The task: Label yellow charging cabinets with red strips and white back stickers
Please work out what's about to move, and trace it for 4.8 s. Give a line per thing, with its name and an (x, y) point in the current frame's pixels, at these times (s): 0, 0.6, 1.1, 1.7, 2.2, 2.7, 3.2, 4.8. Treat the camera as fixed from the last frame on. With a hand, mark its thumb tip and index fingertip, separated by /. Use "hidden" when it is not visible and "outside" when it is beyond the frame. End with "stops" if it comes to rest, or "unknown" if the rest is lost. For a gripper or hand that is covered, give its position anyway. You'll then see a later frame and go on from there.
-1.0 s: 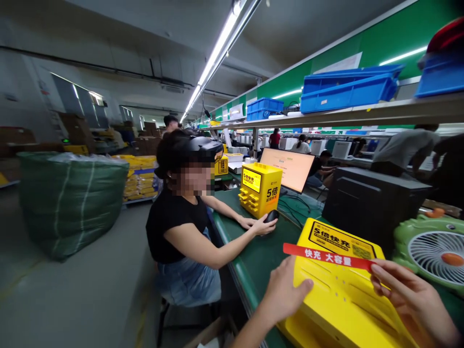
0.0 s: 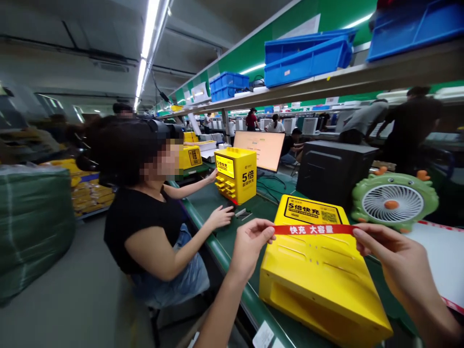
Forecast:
left hand: (276, 227)/(273, 226) (283, 216)/(284, 212) (282, 217)/(284, 216) stops
right hand: (354, 231)/(353, 230) (344, 228)/(348, 234) (341, 229)/(349, 238) stops

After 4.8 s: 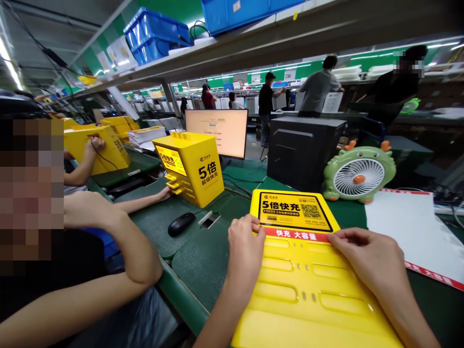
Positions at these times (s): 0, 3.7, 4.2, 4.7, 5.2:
yellow charging cabinet: (301, 276) (301, 276) (301, 276) (301, 276) (396, 341)
black power cord: hidden hidden hidden (456, 341) (423, 203)
left hand: (256, 230)/(260, 227) (286, 251)/(287, 245) unknown

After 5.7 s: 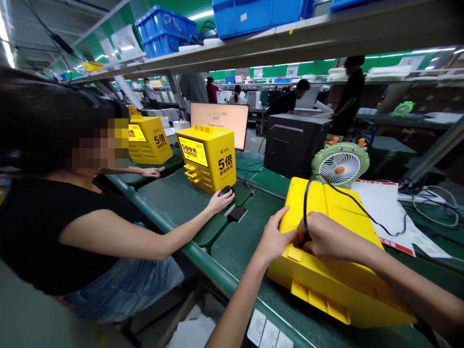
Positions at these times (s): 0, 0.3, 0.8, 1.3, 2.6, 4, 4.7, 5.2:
yellow charging cabinet: (332, 253) (347, 258) (363, 249) (356, 244) (350, 244) hidden (335, 242) (336, 244)
white printed sticker: hidden hidden hidden hidden (428, 303) (362, 296) (372, 270) (372, 271)
left hand: (298, 234)/(290, 208) (294, 234)/(297, 230) (301, 247)/(301, 251) (302, 240)/(302, 243) (306, 254)/(308, 255) unknown
right hand: (313, 246)/(302, 249) (308, 245)/(304, 244) (397, 252)/(403, 257) (426, 343)/outside (431, 308)/(443, 337) (371, 287)/(373, 293) (367, 272)/(380, 275) (368, 273)/(376, 272)

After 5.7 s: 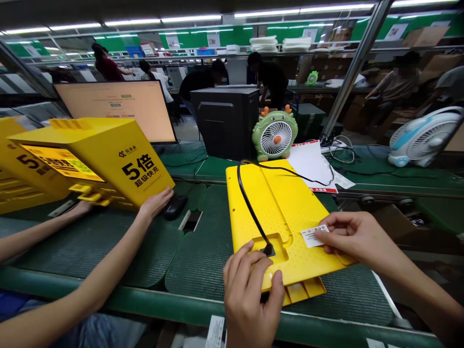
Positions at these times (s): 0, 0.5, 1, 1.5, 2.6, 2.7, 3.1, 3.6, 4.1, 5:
right hand: (312, 243)/(318, 234) (309, 240)/(317, 236) (308, 242)/(315, 237) (313, 236)/(318, 238) (319, 236)/(323, 236) (320, 235)/(324, 236) (325, 235)/(327, 234) (326, 234)/(329, 238) (328, 233)/(333, 237) (325, 236)/(331, 238)

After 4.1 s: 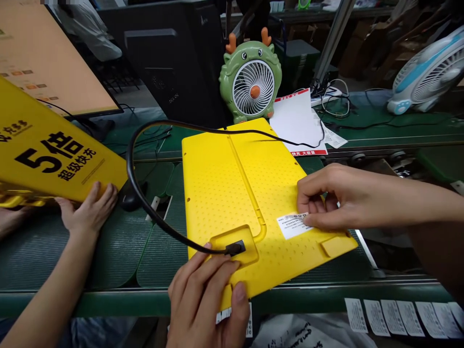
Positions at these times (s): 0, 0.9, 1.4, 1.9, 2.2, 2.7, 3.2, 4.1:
left hand: (233, 279)/(236, 268) (232, 281)/(236, 269) (231, 281)/(237, 271) (232, 280)/(238, 272) (231, 282)/(237, 272) (230, 281)/(237, 272) (228, 281)/(237, 273) (228, 287)/(234, 269)
right hand: (311, 220)/(317, 226) (307, 223)/(314, 223) (306, 205)/(310, 208) (305, 209)/(298, 210) (297, 211)/(304, 210) (298, 219)/(292, 198) (298, 209)/(279, 193) (319, 183)/(314, 180)

